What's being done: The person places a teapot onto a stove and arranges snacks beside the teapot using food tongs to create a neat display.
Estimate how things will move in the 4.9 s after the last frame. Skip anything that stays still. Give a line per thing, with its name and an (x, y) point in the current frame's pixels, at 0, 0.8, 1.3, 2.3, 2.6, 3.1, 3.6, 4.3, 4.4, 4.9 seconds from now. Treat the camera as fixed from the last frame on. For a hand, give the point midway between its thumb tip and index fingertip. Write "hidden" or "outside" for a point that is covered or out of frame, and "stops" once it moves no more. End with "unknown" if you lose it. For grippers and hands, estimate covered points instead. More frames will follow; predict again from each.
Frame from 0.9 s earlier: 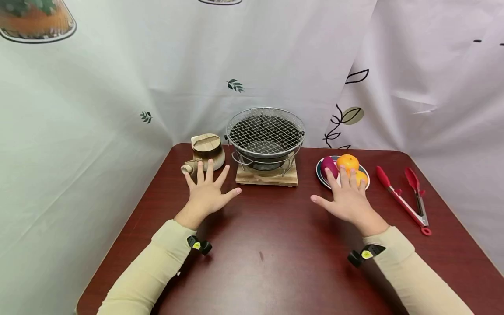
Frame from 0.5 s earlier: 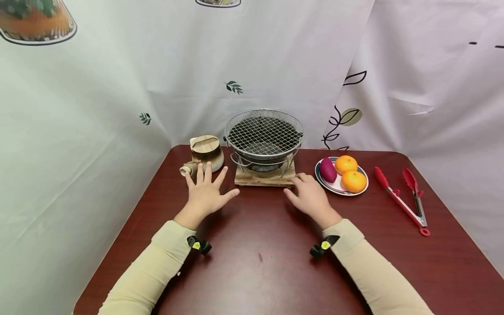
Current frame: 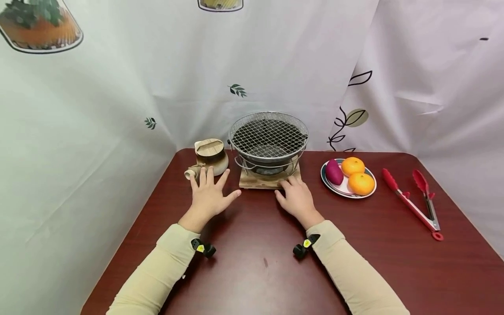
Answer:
brown and cream ceramic teapot: (212, 157) (212, 157) (212, 158) (212, 158) (215, 154) (211, 148) (208, 142) (208, 132) (208, 130) (209, 120)
left hand: (229, 181) (200, 166) (193, 166) (196, 169) (197, 165) (193, 158) (190, 153) (188, 142) (188, 140) (188, 130)

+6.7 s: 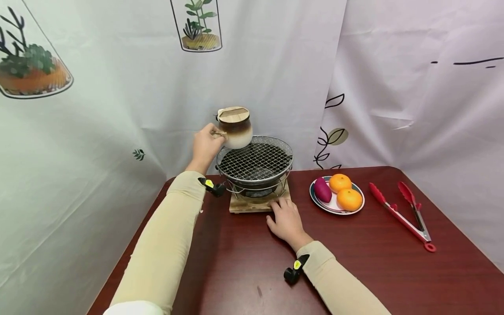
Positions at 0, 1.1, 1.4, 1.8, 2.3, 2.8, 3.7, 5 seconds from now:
brown and cream ceramic teapot: (235, 128) (250, 132) stops
left hand: (217, 135) (232, 137) (232, 138) (231, 137) (229, 135) (228, 135) (228, 125) (229, 175)
right hand: (266, 212) (265, 212) (265, 213) (265, 213) (265, 213) (265, 213) (265, 213) (277, 213)

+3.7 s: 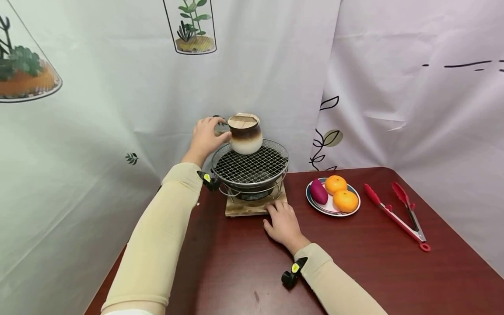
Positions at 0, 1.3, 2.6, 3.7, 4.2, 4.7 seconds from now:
left hand: (223, 127) (225, 178) (244, 216) (244, 219) stops
right hand: (262, 216) (274, 215) (275, 215) (294, 205) (330, 203) (358, 199)

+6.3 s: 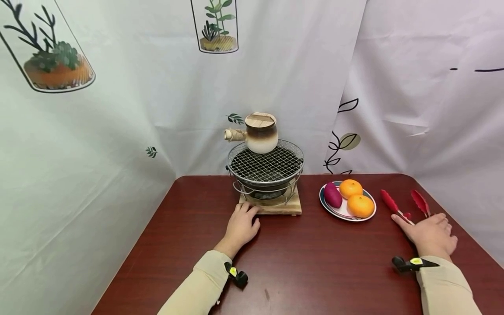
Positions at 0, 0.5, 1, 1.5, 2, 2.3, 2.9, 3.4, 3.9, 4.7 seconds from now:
red-tipped metal food tongs: (409, 215) (410, 215) (416, 211) (410, 200) (399, 188) (401, 188) (399, 208) (394, 216) (392, 220) (396, 213)
right hand: (422, 220) (420, 225) (427, 221) (418, 207) (405, 192) (404, 192) (408, 210) (406, 219) (401, 223) (406, 217)

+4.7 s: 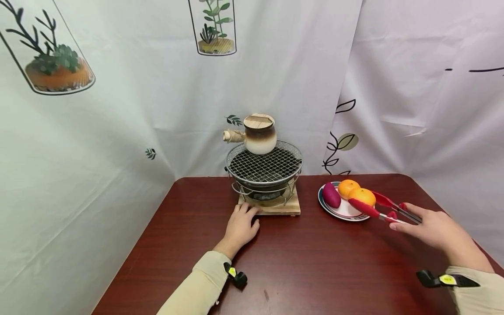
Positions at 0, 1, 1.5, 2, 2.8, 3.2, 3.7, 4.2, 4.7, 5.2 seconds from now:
red-tipped metal food tongs: (393, 212) (390, 195) (385, 181) (376, 169) (355, 156) (342, 151) (328, 148) (316, 149) (308, 153) (305, 157)
orange mandarin: (362, 199) (359, 182) (353, 169) (346, 158) (328, 146) (317, 141) (305, 139) (295, 140) (287, 144) (284, 149)
right hand: (404, 216) (400, 198) (393, 184) (384, 172) (361, 158) (347, 151) (332, 149) (320, 149) (311, 153) (308, 157)

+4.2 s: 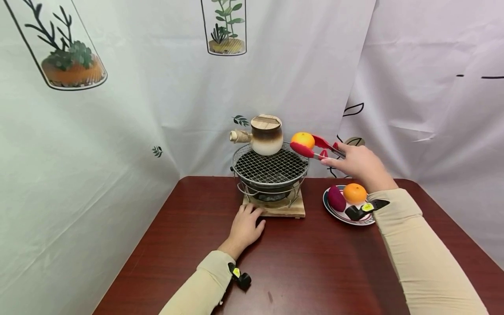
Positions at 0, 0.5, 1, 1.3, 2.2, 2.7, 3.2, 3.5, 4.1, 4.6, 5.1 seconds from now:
red-tipped metal food tongs: (324, 151) (315, 155) (312, 159) (311, 159) (340, 158) (366, 173) (380, 188) (383, 196) (380, 203) (375, 206) (375, 205)
orange mandarin: (302, 142) (294, 146) (291, 151) stops
right hand: (328, 151) (319, 155) (315, 159) (315, 160) (344, 157) (374, 174) (388, 190) (391, 200) (389, 207) (383, 209) (383, 208)

